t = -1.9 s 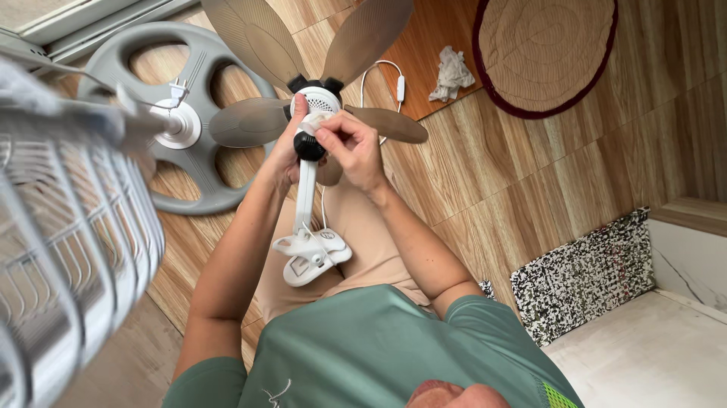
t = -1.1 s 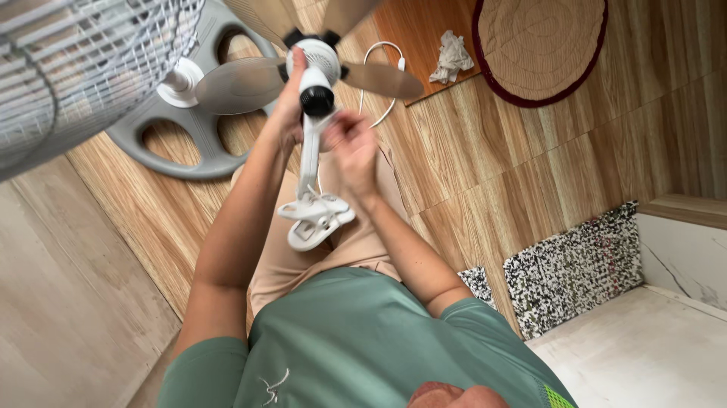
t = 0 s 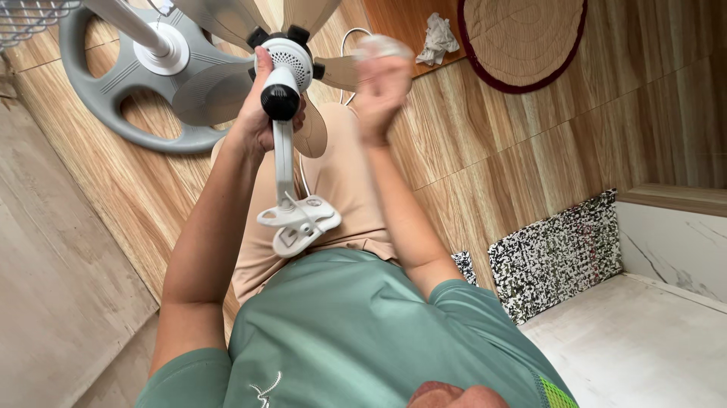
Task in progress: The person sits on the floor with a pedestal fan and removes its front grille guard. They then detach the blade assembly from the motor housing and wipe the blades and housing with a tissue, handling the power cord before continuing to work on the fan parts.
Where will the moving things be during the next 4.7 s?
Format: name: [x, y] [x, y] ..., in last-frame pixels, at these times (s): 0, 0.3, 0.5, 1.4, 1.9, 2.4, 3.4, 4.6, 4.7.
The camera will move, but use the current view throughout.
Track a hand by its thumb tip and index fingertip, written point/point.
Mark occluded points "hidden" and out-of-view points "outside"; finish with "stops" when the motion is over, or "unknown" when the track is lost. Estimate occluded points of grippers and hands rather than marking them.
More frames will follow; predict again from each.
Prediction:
small white clip fan with brown blades: [284, 62] [277, 64] [293, 68] [309, 71] [302, 71] [297, 76] [315, 61] [318, 61] [320, 66]
crumpled white tissue: [382, 48] [395, 67] [340, 71] [359, 64] [366, 71] [323, 105] [335, 114] [350, 105] [348, 110]
left hand: [254, 46]/[298, 90] [237, 42]/[296, 79] [256, 44]/[312, 83] [282, 53]/[321, 96] [270, 53]/[317, 93] [258, 55]/[303, 100] [299, 78]/[301, 82] [310, 104]/[274, 71] [322, 118]/[252, 73]
right hand: [361, 66]/[367, 55] [365, 76]/[368, 69] [343, 83]/[346, 73] [351, 81]/[345, 71] [351, 89]/[347, 80] [322, 102]/[325, 95] [338, 116]/[335, 102] [347, 105]/[345, 98] [348, 111]/[346, 103]

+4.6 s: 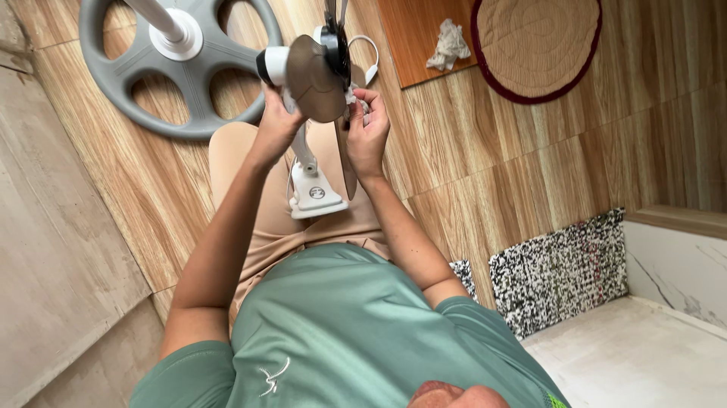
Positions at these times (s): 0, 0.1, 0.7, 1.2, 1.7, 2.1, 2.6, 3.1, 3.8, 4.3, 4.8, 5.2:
small white clip fan with brown blades: [327, 54] [329, 58] [310, 71] [317, 95] [319, 95] [317, 84] [330, 77] [308, 87] [304, 101] [293, 80] [292, 73] [303, 70]
crumpled white tissue: [357, 101] [354, 104] [345, 98] [326, 54] [333, 54] [318, 88] [319, 114] [342, 93] [424, 13] [328, 101] [326, 115] [319, 123]
left hand: [317, 96]/[284, 62] [327, 109]/[261, 60] [306, 92]/[280, 48] [318, 107]/[302, 66] [326, 107]/[312, 63] [330, 120]/[306, 58] [337, 117]/[314, 57] [313, 121]/[287, 56] [302, 135]/[277, 69] [294, 113]/[265, 54] [291, 103]/[258, 46] [302, 99]/[271, 45]
right hand: [353, 100]/[352, 93] [354, 105]/[352, 98] [342, 104]/[343, 100] [325, 64]/[326, 57] [336, 65]/[345, 46] [324, 114]/[315, 83] [330, 126]/[312, 86] [352, 102]/[340, 81] [400, 37]/[403, 29] [354, 104]/[355, 97] [335, 125]/[340, 118] [314, 144]/[308, 141]

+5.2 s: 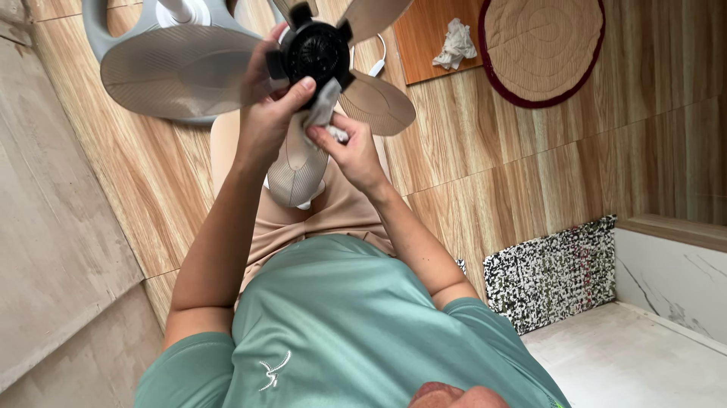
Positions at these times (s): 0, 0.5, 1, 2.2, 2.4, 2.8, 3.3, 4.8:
small white clip fan with brown blades: [314, 56] [312, 63] [316, 9] [338, 47] [344, 46] [343, 72] [343, 85] [352, 98]
crumpled white tissue: [325, 111] [334, 124] [346, 77] [352, 66] [337, 65] [349, 46] [358, 54] [347, 99]
left hand: [311, 84]/[282, 28] [298, 86]/[290, 35] [278, 24]/[305, 12] [336, 73]/[359, 76] [336, 76]/[357, 87] [356, 97]/[349, 111] [364, 112]/[347, 116] [367, 125]/[334, 101]
right hand: [319, 132]/[313, 129] [331, 131]/[335, 116] [337, 89]/[358, 69] [364, 84]/[351, 68] [368, 76]/[362, 72] [367, 73]/[350, 58] [373, 85]/[357, 66] [359, 96]/[352, 89]

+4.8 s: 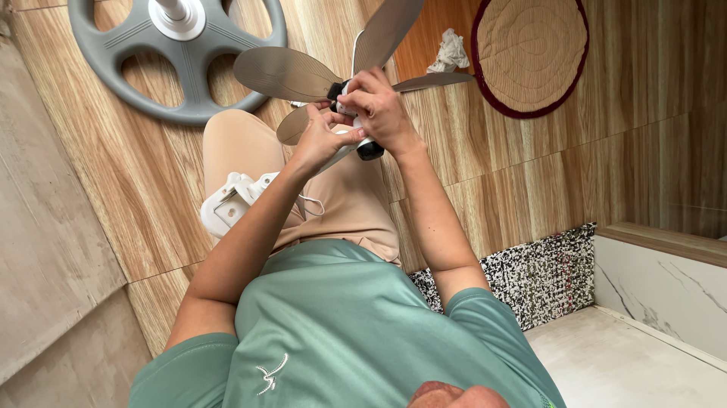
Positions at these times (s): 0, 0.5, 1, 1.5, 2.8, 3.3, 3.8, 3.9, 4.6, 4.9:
small white clip fan with brown blades: [350, 104] [333, 53] [324, 61] [341, 73] [350, 92] [340, 90] [324, 96] stops
crumpled white tissue: [346, 105] [372, 77] [376, 62] [380, 78] [386, 63] [385, 59] [377, 75] [376, 78] [366, 99] [362, 101]
left hand: [364, 131]/[331, 106] [308, 56]/[324, 69] [301, 60]/[335, 86] [311, 71]/[291, 79] [343, 43]/[326, 60] [328, 40]/[314, 57] [292, 38]/[293, 59] stops
right hand: [358, 102]/[351, 96] [353, 94]/[354, 83] [360, 75]/[362, 62] [383, 80]/[376, 73] [398, 80]/[390, 63] [396, 84]/[386, 65] [359, 110]/[359, 101] [356, 110]/[359, 103] [359, 102]/[363, 90] [364, 101]/[363, 91]

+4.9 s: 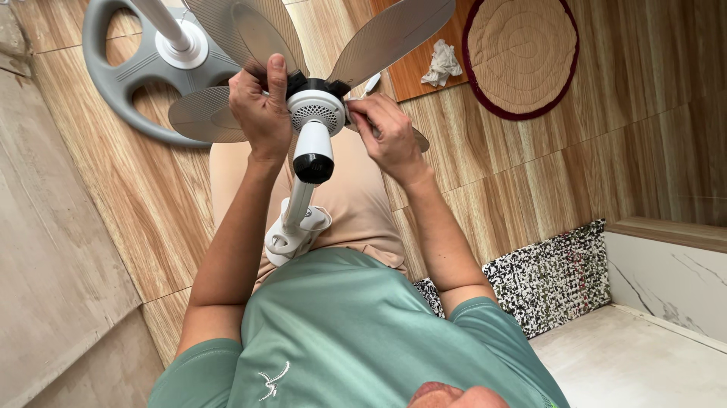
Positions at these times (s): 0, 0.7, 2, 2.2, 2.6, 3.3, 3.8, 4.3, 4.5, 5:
small white clip fan with brown blades: [315, 111] [306, 106] [321, 90] [324, 92] [338, 87] [329, 108] [324, 137] [302, 140] [301, 139] [291, 150]
crumpled white tissue: [353, 114] [398, 103] [359, 122] [361, 127] [376, 131] [384, 125] [357, 163] [331, 165] [325, 163] [319, 168]
left hand: [281, 59]/[285, 82] [261, 58]/[273, 80] [311, 144]/[271, 111] [345, 145]/[270, 97] [366, 132]/[295, 33] [339, 145]/[318, 87] [325, 167]/[315, 118] [276, 167]/[246, 128] [312, 172]/[279, 101] [303, 176]/[276, 133]
right hand: [355, 114]/[353, 105] [385, 109]/[384, 103] [363, 103]/[364, 96] [367, 107]/[366, 101] [381, 115]/[387, 104] [388, 139]/[391, 130] [338, 166]/[335, 169] [317, 167]/[313, 171] [315, 172]/[312, 170] [309, 174]/[307, 171]

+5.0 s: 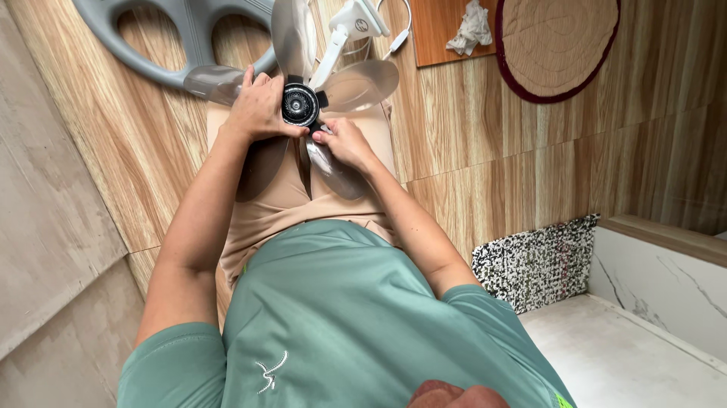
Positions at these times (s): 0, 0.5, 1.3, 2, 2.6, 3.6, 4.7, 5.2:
small white clip fan with brown blades: [298, 105] [293, 103] [305, 92] [347, 60] [353, 67] [366, 53] stops
crumpled white tissue: [326, 129] [327, 125] [372, 87] [362, 112] [347, 112] [320, 45] [363, 38] [360, 40]
left hand: [309, 136]/[283, 84] [305, 135]/[281, 83] [315, 118]/[279, 77] [324, 49]/[301, 17] [298, 36]/[345, 56] outside [298, 24]/[331, 31] [364, 57]/[376, 30]
right hand: [315, 135]/[313, 131] [313, 135]/[308, 135] [349, 88]/[348, 96] [350, 100]/[345, 94] [347, 107]/[333, 98] [334, 44]/[328, 33] [367, 41]/[362, 31] [364, 46]/[361, 36]

